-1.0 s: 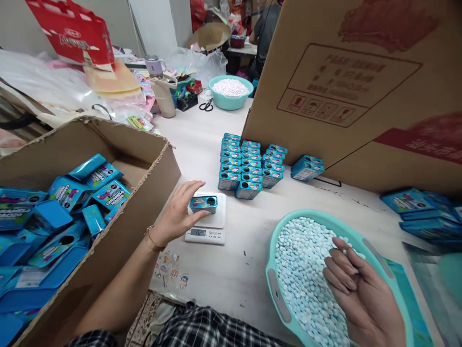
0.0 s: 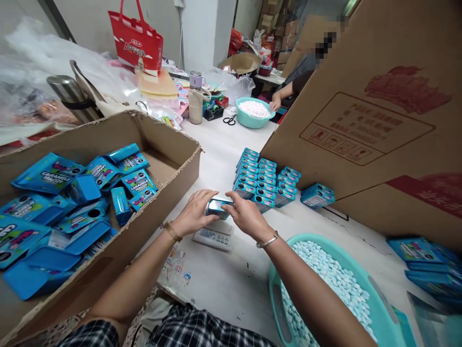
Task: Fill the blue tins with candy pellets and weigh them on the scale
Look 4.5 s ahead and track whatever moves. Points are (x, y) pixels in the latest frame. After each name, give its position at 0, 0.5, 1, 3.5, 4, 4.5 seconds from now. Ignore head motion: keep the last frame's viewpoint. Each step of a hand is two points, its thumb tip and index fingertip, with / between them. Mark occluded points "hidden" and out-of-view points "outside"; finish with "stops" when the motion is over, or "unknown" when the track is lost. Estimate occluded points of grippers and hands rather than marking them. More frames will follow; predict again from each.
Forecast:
blue candy tin: (219, 207) (221, 209) (223, 207) (319, 203) stops
right hand: (225, 205)/(225, 196) (282, 198)/(277, 202) (314, 231)/(311, 225) unknown

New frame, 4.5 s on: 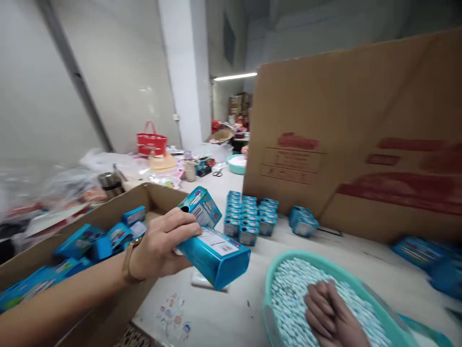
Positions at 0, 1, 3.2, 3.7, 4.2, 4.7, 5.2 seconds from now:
blue candy tin: (215, 255) (343, 284) hidden hidden hidden (276, 244) (287, 258)
blue candy tin: (201, 209) (348, 293) hidden hidden (326, 277) (262, 245) (284, 267)
left hand: (201, 251)/(204, 232) (380, 313)/(344, 253) unknown

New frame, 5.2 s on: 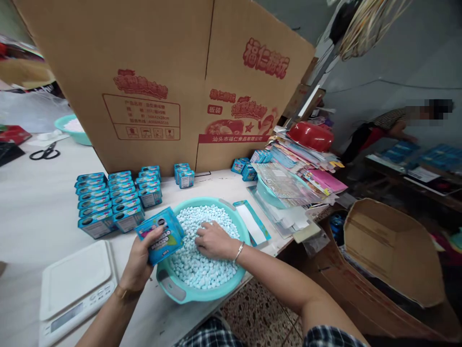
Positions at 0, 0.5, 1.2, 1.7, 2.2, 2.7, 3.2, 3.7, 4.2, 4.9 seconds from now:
blue candy tin: (162, 227) (198, 236) (202, 225) (195, 222) (192, 225) (192, 224) (192, 223) (198, 243) (200, 235) (196, 222)
blue candy tin: (160, 238) (198, 246) (204, 235) (198, 232) (195, 236) (194, 235) (194, 234) (199, 253) (203, 247) (199, 232)
left hand: (164, 228)/(161, 225) (191, 251)/(197, 235) (207, 238)/(201, 218) (201, 236)/(195, 215) (198, 238)/(193, 215) (197, 236)/(193, 213) (196, 233)/(193, 213) (190, 259)/(199, 241) (200, 247)/(201, 227) (203, 236)/(197, 215)
right hand: (196, 250)/(197, 249) (222, 222)/(222, 218) (218, 203)/(216, 206) (211, 201)/(212, 205) (210, 196)/(202, 206) (219, 191)/(202, 204) (209, 192)/(199, 205) (230, 230)/(229, 228) (217, 210)/(214, 214) (213, 199)/(210, 206)

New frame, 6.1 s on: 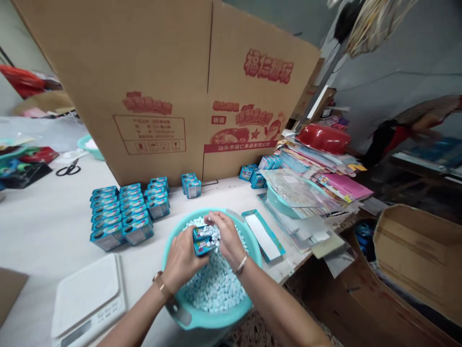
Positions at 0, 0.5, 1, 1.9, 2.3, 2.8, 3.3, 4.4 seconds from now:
blue candy tin: (203, 234) (203, 236) (206, 241) (204, 257) (173, 280) (54, 314) (74, 295) (72, 295)
blue candy tin: (205, 248) (203, 251) (207, 257) (202, 278) (161, 312) outside (35, 340) outside
left hand: (203, 257)/(199, 234) (204, 260)/(200, 236) (208, 266)/(202, 236) (206, 289)/(198, 249) (156, 332)/(164, 268) outside/(36, 312) outside/(41, 299) (53, 338)/(14, 326)
right hand: (210, 216)/(208, 223) (210, 220)/(205, 226) (226, 214)/(222, 222) (225, 231)/(219, 238) (223, 241)/(224, 242) (216, 255)/(221, 249) (219, 251)/(225, 246) (219, 254)/(221, 250)

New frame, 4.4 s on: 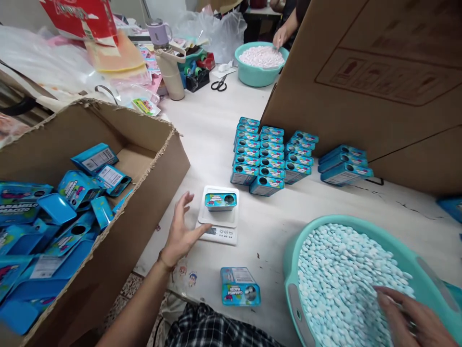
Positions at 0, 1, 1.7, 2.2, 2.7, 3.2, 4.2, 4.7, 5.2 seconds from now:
blue candy tin: (220, 200) outside (240, 203) (216, 200) (216, 200) (216, 200) (219, 198) (215, 201) (214, 201)
left hand: (209, 223)/(193, 195) outside (235, 211)/(230, 192) (198, 207)/(186, 182) (188, 204)/(183, 183) (214, 211)/(206, 178) (227, 209)/(225, 191) (223, 213)/(218, 186) (220, 212)/(215, 186)
right hand: (376, 297)/(372, 288) (395, 295)/(392, 290) (385, 295)/(392, 287) (397, 285)/(399, 276) (347, 213)/(338, 224) (285, 182)/(279, 191) (244, 159)/(236, 169) (258, 153)/(250, 167) (249, 156)/(240, 170)

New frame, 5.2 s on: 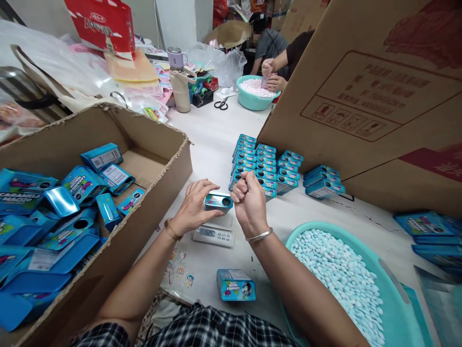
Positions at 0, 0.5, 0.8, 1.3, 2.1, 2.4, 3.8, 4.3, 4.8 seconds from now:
blue candy tin: (218, 202) (218, 203) (219, 203) (219, 203) (219, 203) (219, 203) (263, 205) (329, 202) (360, 205)
left hand: (224, 212)/(221, 189) (225, 214)/(221, 191) (208, 209)/(200, 186) (219, 267)/(230, 256) (233, 273)/(234, 274) (218, 256)/(229, 251) (262, 204)/(252, 199) (343, 190)/(331, 188) (365, 185)/(351, 185)
right hand: (254, 165)/(245, 176) (251, 167)/(245, 178) (259, 174)/(255, 181) (246, 189)/(242, 194) (294, 208)/(286, 214) (346, 251)/(335, 253) outside/(437, 332) outside outside

